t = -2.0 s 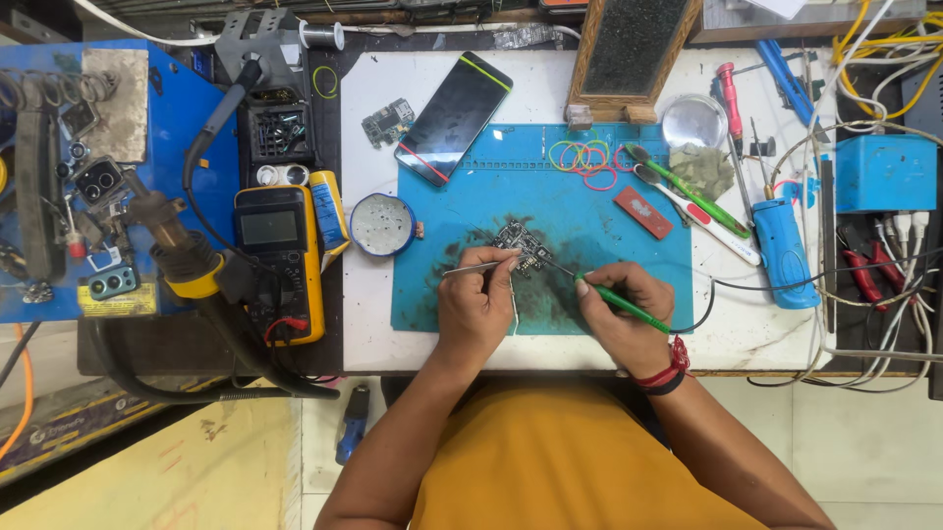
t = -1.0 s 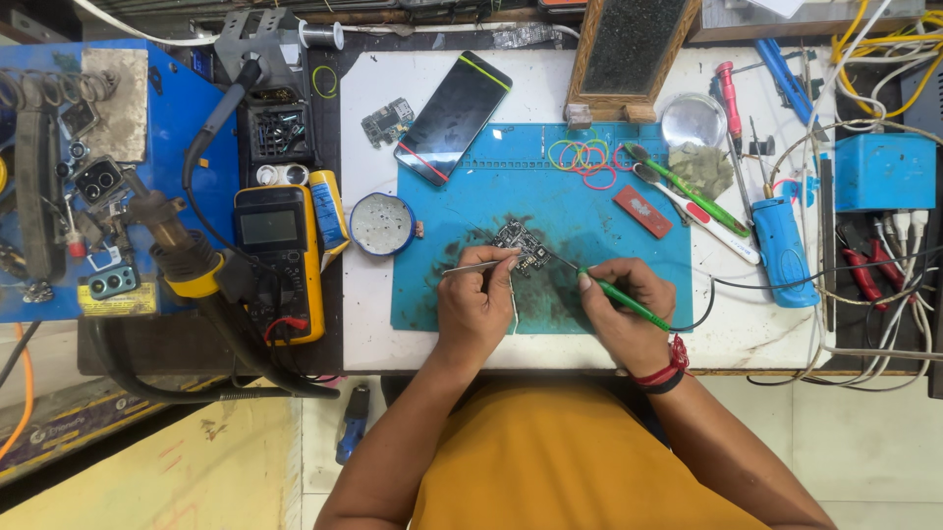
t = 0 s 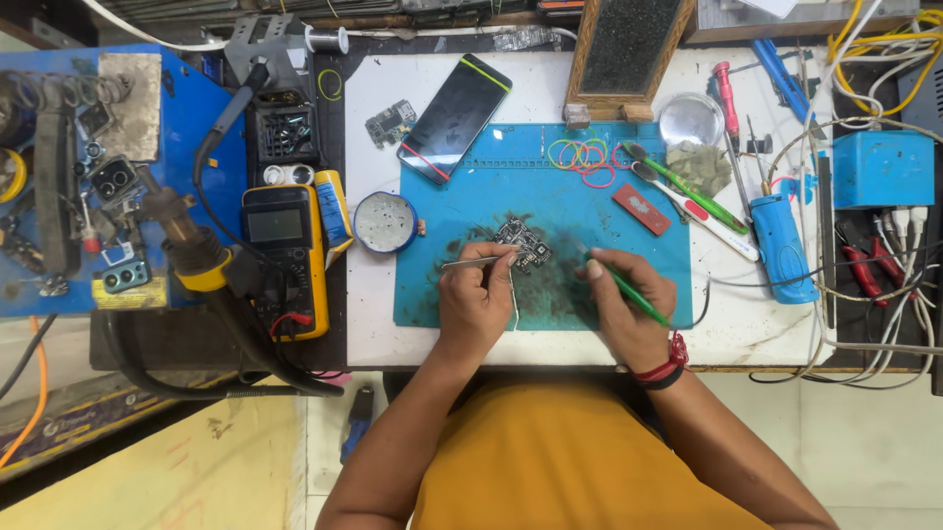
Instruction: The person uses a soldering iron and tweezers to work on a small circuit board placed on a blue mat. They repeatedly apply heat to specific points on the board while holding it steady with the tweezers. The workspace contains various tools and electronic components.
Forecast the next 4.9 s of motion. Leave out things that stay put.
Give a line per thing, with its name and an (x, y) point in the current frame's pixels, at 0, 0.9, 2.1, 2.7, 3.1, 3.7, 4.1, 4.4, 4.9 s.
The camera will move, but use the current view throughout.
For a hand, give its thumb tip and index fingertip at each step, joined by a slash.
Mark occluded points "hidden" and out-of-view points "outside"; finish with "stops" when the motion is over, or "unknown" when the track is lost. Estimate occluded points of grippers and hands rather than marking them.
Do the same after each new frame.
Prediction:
green soldering iron: (622, 286) (544, 253) (622, 293) (617, 298) (617, 296) (635, 313) (611, 298) stops
metal tweezers: (480, 261) (437, 263) (481, 255) stops
small black circuit board: (522, 243) (514, 250) (540, 236) stops
left hand: (511, 252)/(508, 249) (455, 253)/(447, 247) (511, 248)/(505, 246) stops
right hand: (594, 267)/(593, 255) (538, 284)/(523, 225) (616, 292)/(615, 280) (595, 289)/(605, 288) (597, 287)/(606, 288) (622, 301)/(629, 296) (593, 290)/(603, 286) stops

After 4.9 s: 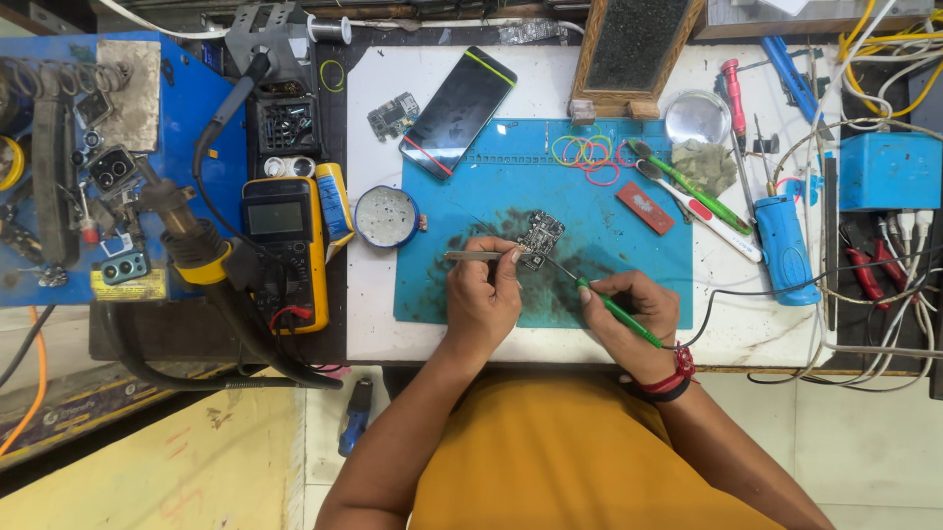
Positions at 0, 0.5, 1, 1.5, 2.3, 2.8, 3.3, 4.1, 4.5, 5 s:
metal tweezers: (486, 256) (487, 255) (487, 255) (488, 255) (487, 255) (487, 255) (488, 255) (489, 255) (452, 300) (354, 255)
left hand: (517, 249)/(510, 250) (517, 248)/(510, 249) (517, 248)/(510, 249) (517, 248)/(511, 249) (518, 247)/(511, 248) (518, 247)/(511, 248) (518, 247)/(511, 248) (518, 249)/(512, 248) (474, 291)/(467, 279) (375, 237)/(371, 228)

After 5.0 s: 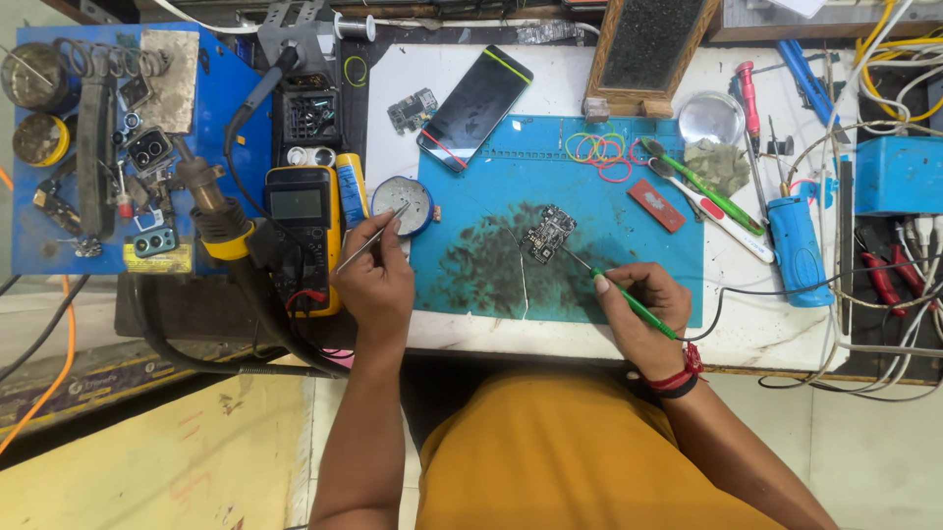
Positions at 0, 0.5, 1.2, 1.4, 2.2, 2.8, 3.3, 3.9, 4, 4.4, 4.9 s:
metal tweezers: (371, 240) (369, 232) (360, 232) (351, 239) (505, 246) stops
left hand: (392, 224)/(389, 215) (397, 214)/(395, 206) (389, 212)/(386, 207) (380, 218)/(375, 215) (535, 241)/(531, 239) stops

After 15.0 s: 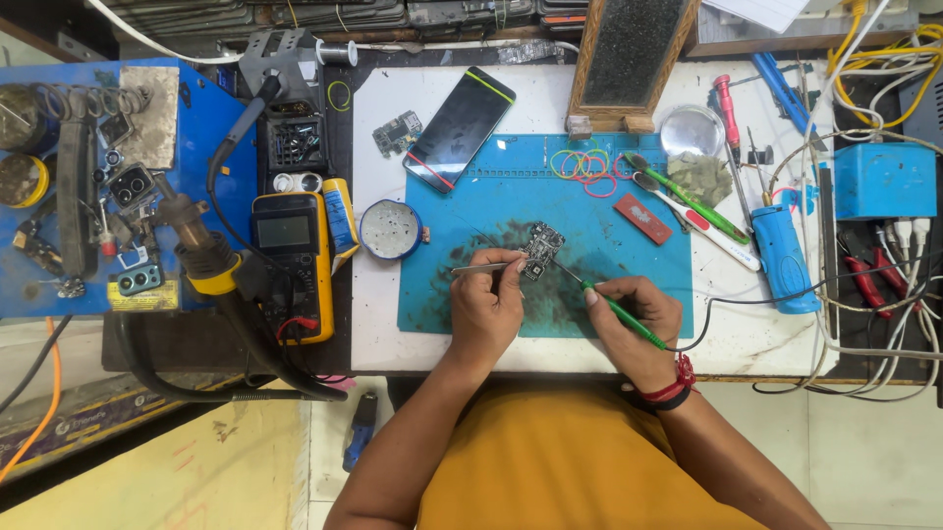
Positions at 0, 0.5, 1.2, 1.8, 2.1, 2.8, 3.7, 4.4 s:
green soldering iron: (607, 302) (607, 303) (606, 304) (604, 304) (606, 302) (610, 300) (567, 270) (608, 309)
metal tweezers: (491, 266) (491, 266) (491, 266) (491, 266) (491, 265) (489, 266) (458, 267) (474, 257)
left hand: (520, 260)/(517, 258) (521, 259)/(517, 257) (521, 259)/(517, 257) (521, 259)/(518, 258) (522, 259)/(518, 258) (521, 260)/(517, 259) (481, 259)/(475, 254) (501, 249)/(495, 253)
right hand: (592, 295)/(599, 291) (592, 295)/(599, 291) (590, 298)/(598, 294) (588, 298)/(597, 293) (590, 296)/(599, 291) (595, 294)/(603, 287) (543, 289)/(546, 244) (590, 303)/(595, 293)

